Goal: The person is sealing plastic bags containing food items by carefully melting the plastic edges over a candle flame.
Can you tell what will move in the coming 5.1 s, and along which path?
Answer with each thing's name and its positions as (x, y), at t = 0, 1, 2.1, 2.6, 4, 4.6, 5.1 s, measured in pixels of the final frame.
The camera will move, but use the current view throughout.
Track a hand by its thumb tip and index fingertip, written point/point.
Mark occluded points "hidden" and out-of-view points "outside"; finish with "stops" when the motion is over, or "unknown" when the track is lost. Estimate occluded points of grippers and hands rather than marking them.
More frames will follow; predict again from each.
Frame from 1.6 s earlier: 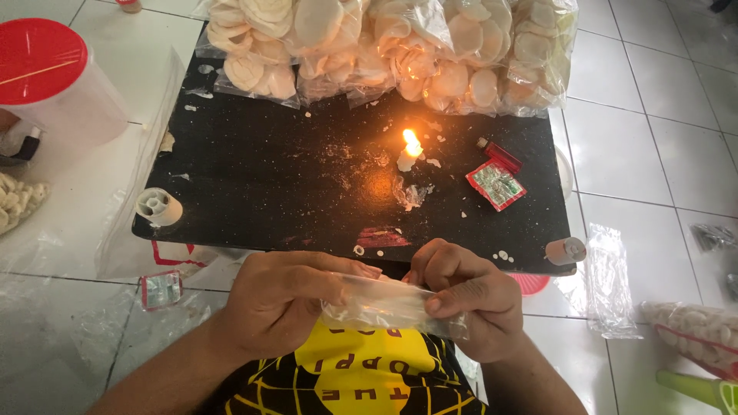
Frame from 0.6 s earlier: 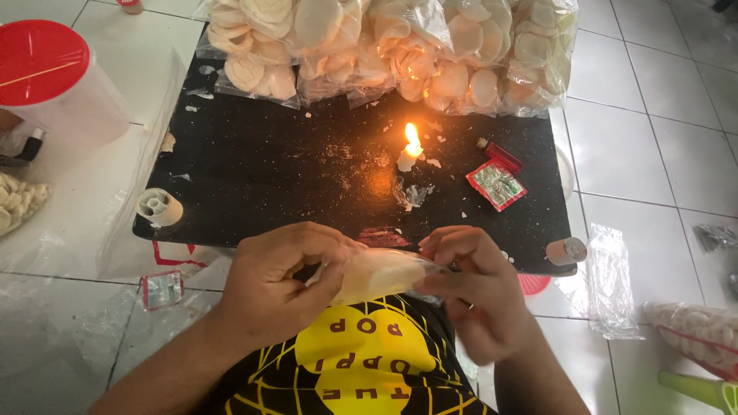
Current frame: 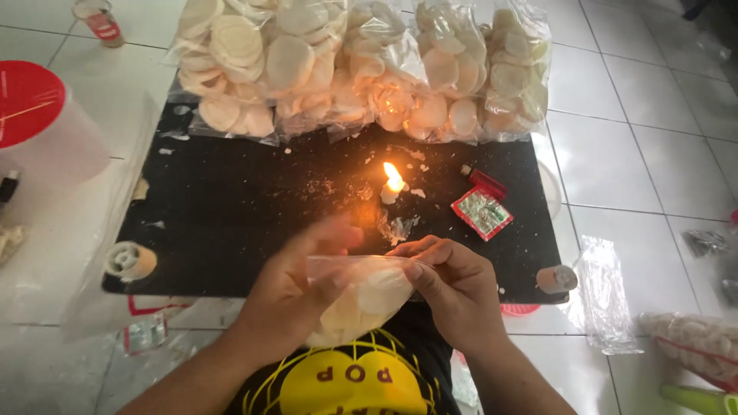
clear plastic bag of white crackers: (360, 296) (360, 272) (356, 262) (363, 282) (382, 273) (378, 273) (375, 271)
left hand: (342, 281)/(347, 227) (342, 237)/(368, 243) (324, 209)/(334, 210) (380, 241)/(372, 244) (317, 273)/(361, 224) (333, 237)/(338, 243) (347, 219)/(371, 228)
right hand: (410, 270)/(415, 277) (405, 249)/(405, 251) (409, 213)/(401, 213) (407, 249)/(399, 250) (434, 247)/(434, 245) (435, 247)/(434, 246) (426, 221)/(417, 205)

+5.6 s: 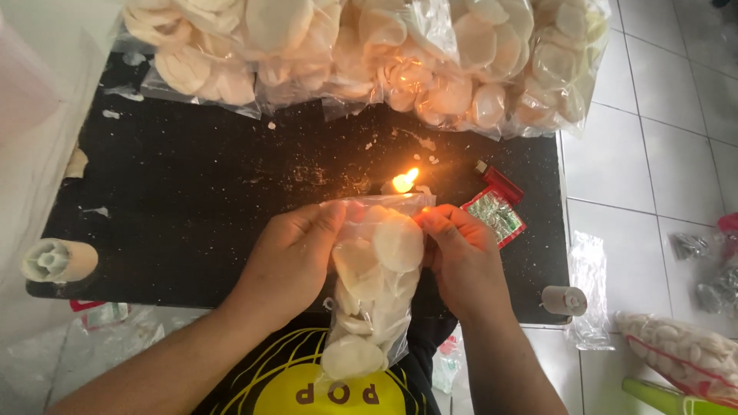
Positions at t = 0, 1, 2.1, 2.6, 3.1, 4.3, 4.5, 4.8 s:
clear plastic bag of white crackers: (372, 284) (358, 285) (352, 289) (362, 288) (377, 284) (406, 277) (410, 278) (421, 279)
left hand: (338, 214)/(360, 223) (313, 226)/(328, 259) (307, 229)/(336, 240) (321, 223)/(341, 249) (337, 218)/(359, 244) (372, 212)/(384, 233) (382, 213)/(392, 229) (393, 216)/(405, 222)
right hand: (432, 219)/(419, 224) (416, 209)/(405, 221) (412, 213)/(401, 225) (427, 213)/(414, 222) (443, 213)/(429, 219) (477, 215)/(467, 222) (484, 219)/(472, 223) (498, 223)/(483, 232)

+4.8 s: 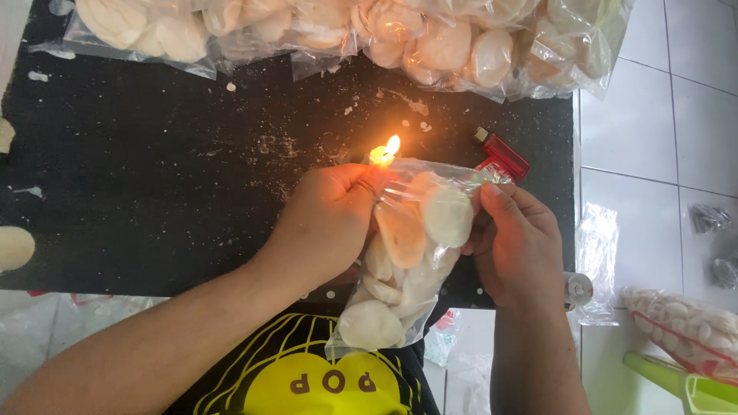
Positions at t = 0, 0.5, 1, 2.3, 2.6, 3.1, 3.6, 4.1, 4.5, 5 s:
clear plastic bag of white crackers: (407, 254) (423, 258) (403, 254) (346, 249) (328, 249) (302, 259) (326, 313) (341, 374) (338, 405) outside
left hand: (375, 183)/(390, 190) (399, 171)/(404, 210) (369, 167)/(376, 222) (293, 157)/(317, 222) (279, 175)/(305, 195) (243, 194)/(258, 239) (258, 299)/(298, 267) (302, 356)/(336, 316) (318, 372)/(345, 325) (354, 399)/(385, 314)
right hand: (495, 191)/(478, 202) (514, 201)/(495, 213) (492, 193)/(470, 206) (433, 168)/(414, 191) (411, 173)/(395, 180) (393, 188)/(378, 199) (427, 268)/(414, 276) (371, 358)/(371, 355) (336, 401)/(338, 389) (340, 414)/(341, 392)

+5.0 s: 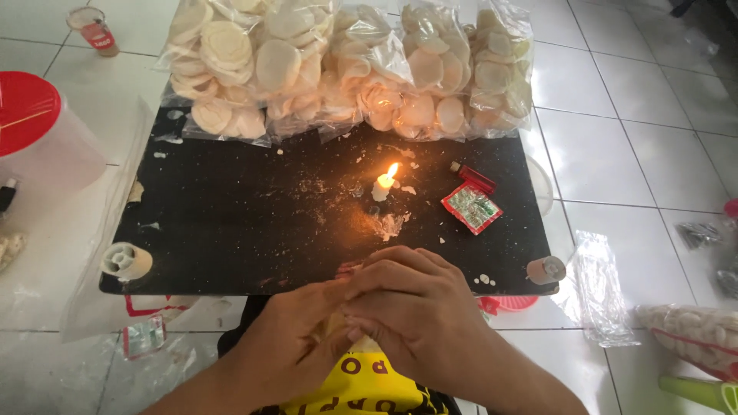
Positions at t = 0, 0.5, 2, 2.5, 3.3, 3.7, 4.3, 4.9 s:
clear plastic bag of white crackers: (360, 334) (367, 288) (369, 259) (366, 259) (348, 262) (345, 262) (347, 262) (352, 260)
left hand: (360, 331)/(377, 277) (348, 280)/(368, 261) (344, 203)/(359, 218) (338, 198)/(357, 227) (310, 198)/(338, 226) (301, 201)/(329, 229) (299, 202)/(328, 229) (307, 195)/(337, 225)
right hand: (349, 318)/(349, 310) (390, 265)/(387, 260) (417, 197)/(411, 220) (402, 197)/(394, 217) (390, 196)/(382, 216) (386, 194)/(379, 215) (387, 189)/(374, 209) (395, 189)/(390, 215)

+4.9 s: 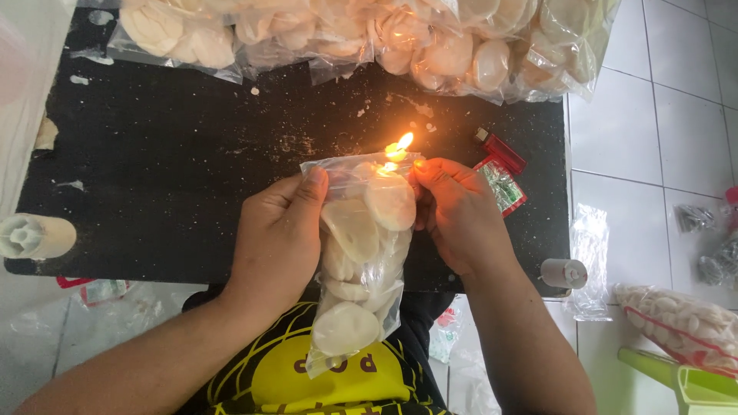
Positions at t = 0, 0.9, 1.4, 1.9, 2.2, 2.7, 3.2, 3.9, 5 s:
clear plastic bag of white crackers: (361, 256) (387, 255) (403, 251) (418, 252) (430, 252) (444, 260) (425, 258) (392, 249) (339, 256)
left hand: (307, 167)/(345, 209) (345, 154)/(377, 207) (366, 158)/(392, 203) (387, 162)/(407, 204) (396, 169)/(410, 209) (423, 158)/(422, 205) (389, 170)/(399, 206) (352, 149)/(382, 181) (284, 161)/(320, 179)
right hand: (425, 160)/(414, 196) (460, 167)/(439, 195) (478, 168)/(452, 187) (491, 170)/(469, 188) (507, 179)/(482, 187) (520, 192)/(496, 197) (501, 184)/(481, 190) (471, 172)/(452, 185) (408, 157)/(396, 189)

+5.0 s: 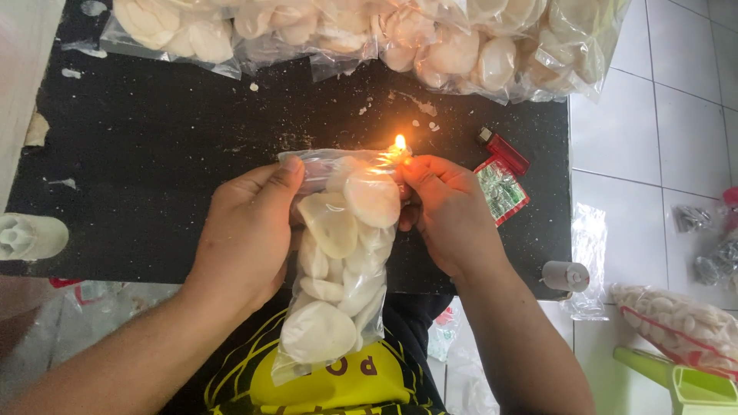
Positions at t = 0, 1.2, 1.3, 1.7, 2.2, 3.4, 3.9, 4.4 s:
clear plastic bag of white crackers: (340, 256) (394, 325) (398, 333) (394, 355) (390, 375) (383, 376) (386, 374) (392, 354)
left hand: (285, 159)/(321, 177) (346, 299)/(372, 273) (349, 310)/(373, 277) (362, 338)/(389, 305) (397, 378)/(409, 329) outside/(377, 265) outside/(406, 278) (390, 331)/(410, 314)
right hand: (410, 156)/(398, 188) (578, 299)/(486, 249) (487, 340)/(464, 308) (460, 361)/(475, 294) (436, 356)/(438, 356) (440, 387)/(444, 372) (439, 381)/(452, 375) (436, 357)/(436, 321)

